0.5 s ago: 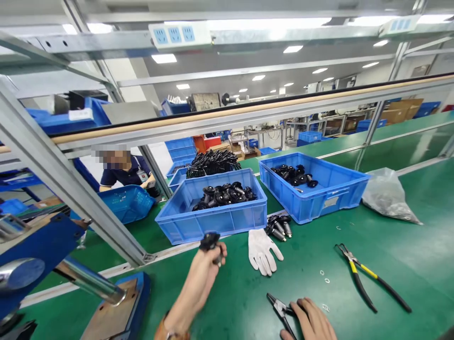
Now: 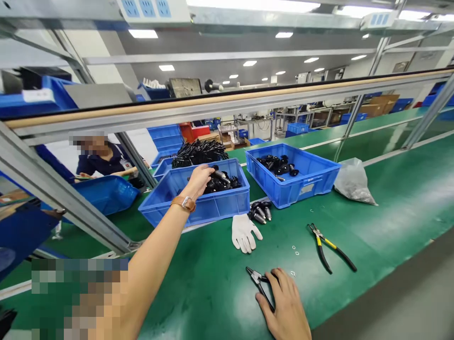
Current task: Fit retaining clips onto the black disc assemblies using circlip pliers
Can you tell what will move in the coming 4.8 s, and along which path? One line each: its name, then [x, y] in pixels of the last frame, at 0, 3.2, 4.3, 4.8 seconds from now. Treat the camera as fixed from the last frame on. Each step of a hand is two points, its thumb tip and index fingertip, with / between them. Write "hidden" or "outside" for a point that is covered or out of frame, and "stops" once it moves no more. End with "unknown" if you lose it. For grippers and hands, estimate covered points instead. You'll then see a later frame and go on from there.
black disc assembly with shaft: [256, 215] [256, 215] [258, 229] [251, 235]
left hand: [214, 165]/[213, 165] [248, 242]/[245, 234] [263, 233]/[261, 230] [252, 241]/[253, 235]
right hand: [260, 296]/[265, 277] [265, 165]/[265, 166] [262, 227]/[261, 221] [265, 222]/[260, 214]

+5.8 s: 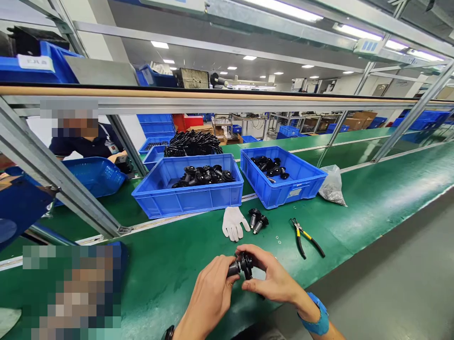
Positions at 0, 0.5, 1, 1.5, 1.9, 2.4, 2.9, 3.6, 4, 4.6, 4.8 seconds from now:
black disc assembly with shaft: [240, 266] [242, 279] [238, 276] [234, 277] [232, 280] [230, 276] [228, 274] [227, 273] [229, 274] [229, 273] [220, 256]
left hand: [231, 273]/[238, 266] [231, 285]/[239, 277] [229, 280]/[237, 276] [224, 282]/[232, 276] [223, 283]/[232, 278] [223, 280]/[229, 276] [222, 280]/[226, 275] [221, 282]/[227, 278] [222, 284]/[228, 278] [223, 286]/[228, 282] [217, 263]/[218, 260]
right hand: [242, 289]/[237, 249] [244, 309]/[235, 258] [256, 254]/[242, 252] [235, 313]/[232, 255] [235, 314]/[229, 260] [238, 280]/[231, 264] [244, 286]/[237, 243] [231, 305]/[225, 257] [235, 305]/[229, 258] [245, 261]/[237, 270] [246, 254]/[245, 275]

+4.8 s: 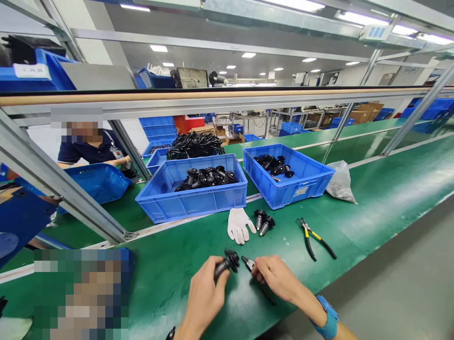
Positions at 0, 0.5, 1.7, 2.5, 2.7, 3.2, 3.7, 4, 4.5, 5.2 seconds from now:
black disc assembly with shaft: [227, 263] [217, 217] [215, 247] stops
black disc assembly with shaft: [260, 218] [260, 218] [240, 224] [234, 266] [233, 270] [236, 280] [237, 282] [237, 282] [235, 280] [238, 286]
black disc assembly with shaft: [267, 226] [269, 223] [268, 217] [262, 250] stops
left hand: [223, 267]/[225, 264] [214, 219]/[211, 216] [242, 229]/[241, 225] [224, 272]/[230, 265] [222, 276]/[229, 268] [225, 287]/[234, 278] [229, 289]/[234, 279] [228, 287]/[234, 278] [230, 286]/[232, 279] [230, 294]/[234, 286]
right hand: [254, 258]/[253, 280] [267, 225]/[270, 214] [266, 215]/[268, 209] [252, 257]/[239, 239] [242, 279]/[237, 244] [238, 317]/[230, 262] [240, 313]/[231, 264] [241, 312]/[233, 262] [240, 305]/[230, 262] [242, 322]/[234, 263]

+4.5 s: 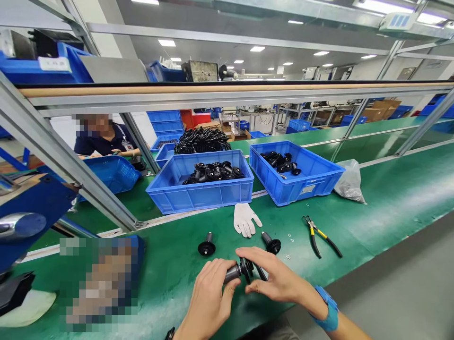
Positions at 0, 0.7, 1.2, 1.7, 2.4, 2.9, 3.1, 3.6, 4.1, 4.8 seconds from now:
black disc assembly with shaft: [241, 270] [244, 276] [242, 278] [246, 274] [246, 281] stops
left hand: [235, 276]/[237, 269] [235, 284]/[239, 276] [238, 282]/[240, 283] [240, 283]/[244, 279] [241, 289]/[244, 287] [242, 287]/[244, 284] [240, 288]/[242, 286] [243, 295]/[245, 292] [239, 292]/[243, 289] [240, 292]/[243, 288]
right hand: [245, 294]/[236, 253] [247, 309]/[240, 255] [246, 308]/[238, 261] [249, 305]/[242, 257] [253, 316]/[243, 262] [252, 314]/[242, 261] [251, 320]/[243, 263] [257, 317]/[245, 268] [253, 321]/[244, 265] [253, 322]/[243, 263]

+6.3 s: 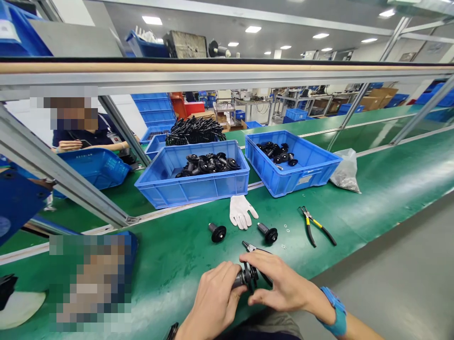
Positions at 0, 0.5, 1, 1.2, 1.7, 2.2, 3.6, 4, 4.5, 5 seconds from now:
black disc assembly with shaft: [245, 277] [211, 227] [207, 211] [207, 252] stops
black disc assembly with shaft: [268, 234] [270, 233] [273, 235] [260, 250] [253, 265] [252, 268] [249, 261] stops
left hand: [236, 282]/[241, 283] [210, 231]/[210, 229] [215, 221]/[209, 212] [248, 260]/[251, 248] [241, 270]/[244, 268] [240, 271]/[242, 270] [241, 270]/[244, 258] stops
right hand: [250, 310]/[240, 258] [265, 240]/[270, 220] [267, 240]/[268, 225] [259, 261]/[253, 236] [252, 294]/[246, 245] [256, 294]/[245, 248] [254, 281]/[246, 243] [251, 281]/[245, 243] [254, 279]/[244, 244] [255, 283]/[245, 246]

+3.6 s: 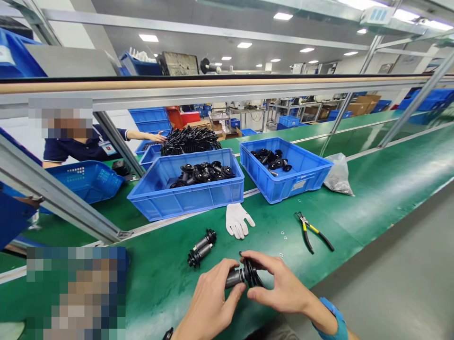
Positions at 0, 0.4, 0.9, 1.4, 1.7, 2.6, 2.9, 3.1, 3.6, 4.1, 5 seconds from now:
black disc assembly with shaft: [245, 274] [243, 274] [243, 272] [243, 275] [242, 277] [240, 278] [239, 279] [238, 282] [239, 291] [235, 288] [230, 286]
left hand: [238, 284]/[241, 270] [238, 281]/[243, 272] [238, 279]/[241, 271] [239, 283]/[240, 274] [238, 284]/[240, 275] [234, 284]/[236, 278] [233, 284]/[236, 278] [233, 285]/[236, 279] [233, 294]/[234, 288] [227, 290]/[230, 285] [225, 288]/[228, 284]
right hand: [250, 296]/[242, 255] [247, 296]/[241, 254] [252, 293]/[239, 255] [252, 298]/[241, 257] [248, 303]/[240, 259] [259, 270]/[246, 250] [255, 281]/[246, 246] [248, 296]/[240, 253] [251, 316]/[237, 276] [260, 276]/[245, 253] [256, 280]/[242, 249]

